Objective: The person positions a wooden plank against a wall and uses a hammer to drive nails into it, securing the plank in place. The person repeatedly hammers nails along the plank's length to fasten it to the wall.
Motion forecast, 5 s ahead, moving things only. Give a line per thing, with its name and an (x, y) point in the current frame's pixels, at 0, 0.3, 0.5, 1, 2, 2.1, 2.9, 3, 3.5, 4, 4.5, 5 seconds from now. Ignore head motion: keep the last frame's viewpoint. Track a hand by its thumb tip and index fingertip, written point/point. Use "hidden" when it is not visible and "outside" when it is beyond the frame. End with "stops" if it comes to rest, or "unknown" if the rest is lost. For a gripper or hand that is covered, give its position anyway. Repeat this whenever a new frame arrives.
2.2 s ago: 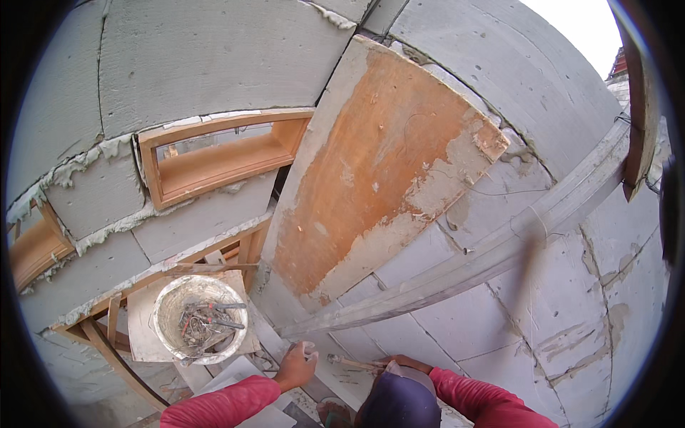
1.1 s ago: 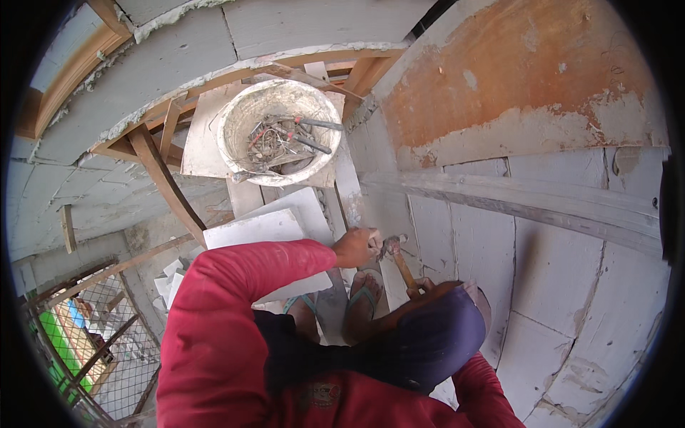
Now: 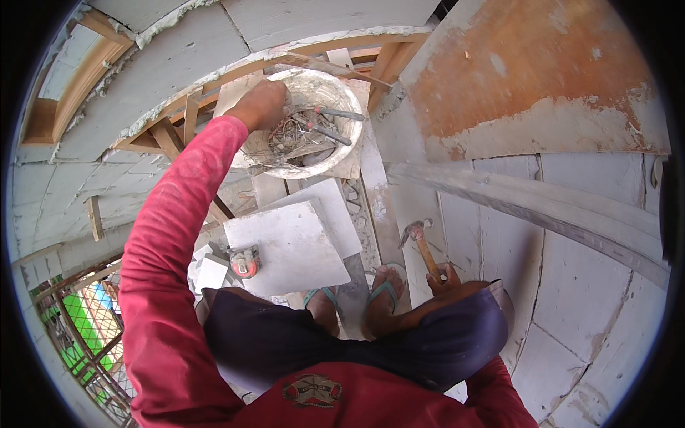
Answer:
claw hammer with wooden handle: (426, 255) (426, 256) (427, 260) (427, 257) (465, 257) (468, 258) (539, 201) (541, 203) (541, 180) (547, 121) (526, 99) (524, 93)
small metal nail: hidden hidden hidden hidden (405, 87) (416, 89) (474, 119) (481, 120) (485, 99) (489, 98) (493, 92) (494, 87)
left hand: (285, 106)/(280, 106) (274, 115)/(272, 109) (279, 119)/(277, 114) (280, 131)/(279, 128) (407, 93)/(405, 94) (418, 96)/(414, 96) (479, 120)/(479, 122) (484, 116)/(484, 117) (487, 104)/(486, 102) (489, 102)/(490, 99) (495, 99)/(491, 95) (495, 92)/(492, 89)
right hand: (427, 277)/(436, 271) (427, 281)/(436, 275) (427, 283)/(436, 277) (428, 280)/(436, 274) (457, 275)/(458, 276) (460, 275)/(461, 276) (512, 244)/(510, 245) (513, 244)/(512, 246) (536, 231)/(547, 199) (567, 179)/(571, 134) (569, 168)/(552, 114) (569, 160)/(551, 113)

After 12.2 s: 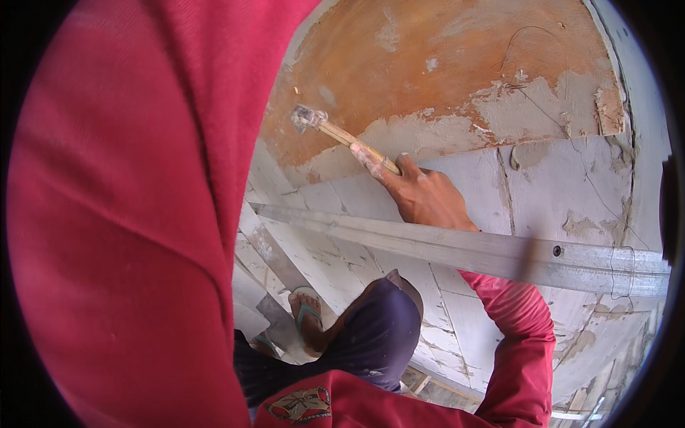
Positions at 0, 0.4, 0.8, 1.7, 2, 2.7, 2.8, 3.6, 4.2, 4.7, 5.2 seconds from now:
claw hammer with wooden handle: (340, 136) (335, 142) (339, 134) (404, 141) (417, 138) (419, 138) (419, 138) (545, 165) (471, 168) (531, 136) (578, 53)
right hand: (399, 192)/(364, 152) (396, 196)/(362, 162) (397, 189)/(366, 151) (406, 198)/(423, 156) (411, 200)/(426, 166) (412, 197)/(422, 169) (408, 200)/(415, 174) (495, 175)/(512, 159) (468, 237)/(467, 245) (524, 205)/(546, 167) (573, 143)/(598, 106)

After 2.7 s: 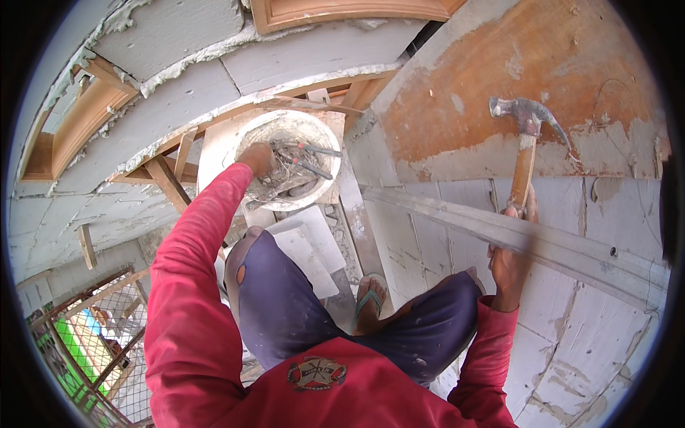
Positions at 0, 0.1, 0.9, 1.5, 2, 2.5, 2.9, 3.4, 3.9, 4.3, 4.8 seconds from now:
claw hammer with wooden handle: (524, 160) (524, 161) (616, 206) (560, 198) (609, 173) (644, 104) (640, 100) hidden hidden hidden hidden
small metal nail: hidden hidden hidden (517, 26) (585, 36) (593, 44) (593, 47) (596, 54) (599, 53) (599, 55) (595, 47)
left hand: (267, 160)/(265, 160) (267, 163)/(264, 162) (252, 148)/(251, 152) (514, 34)/(508, 34) (585, 43)/(580, 34) (593, 53)/(587, 41) (595, 55)/(589, 42) (594, 62)/(593, 49) (598, 61)/(595, 52) (594, 59)/(595, 51) (593, 53)/(589, 44)
right hand: (509, 209)/(520, 189) (504, 212)/(514, 194) (577, 202)/(593, 195) (543, 260)/(540, 269) (594, 235)/(616, 203) (638, 185)/(655, 150) (643, 187)/(655, 148) unknown

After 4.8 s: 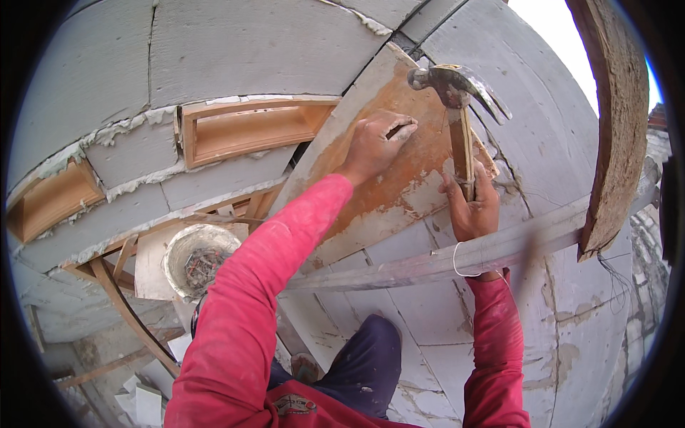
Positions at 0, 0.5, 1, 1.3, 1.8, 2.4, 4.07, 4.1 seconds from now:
claw hammer with wooden handle: (459, 134) (474, 233) (467, 180) (456, 144) (461, 145) (461, 140) (465, 150) (456, 145)
left hand: (412, 129)/(411, 123) (409, 128)/(407, 122) (413, 130)/(410, 124) (414, 131)/(409, 124) (413, 131)/(409, 122) (412, 132)/(410, 123) (431, 50)/(415, 48) (431, 49)/(415, 48)
right hand: (445, 176)/(455, 159) (477, 280)/(485, 269) (477, 230)/(485, 193) (484, 197)/(473, 160) (491, 200)/(478, 164) stops

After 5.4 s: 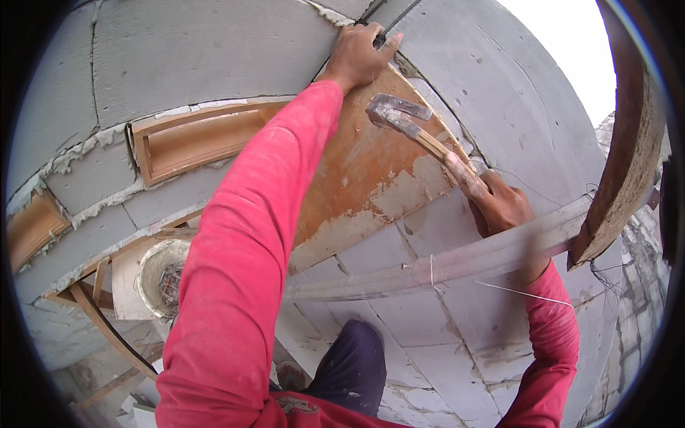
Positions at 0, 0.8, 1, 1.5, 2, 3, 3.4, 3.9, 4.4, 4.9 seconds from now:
claw hammer with wooden handle: (428, 141) (426, 142) (446, 133) (438, 129) (421, 134) (452, 127) (419, 137) (427, 133) (439, 131) (415, 132)
right hand: (474, 197)/(454, 164) (473, 196)/(454, 163) (470, 196)/(454, 160) (468, 192)/(456, 159) (465, 193)/(450, 158) (467, 189)/(453, 153) (464, 195)/(447, 160) (462, 196)/(446, 159) (461, 194)/(446, 156) (455, 199)/(442, 158)

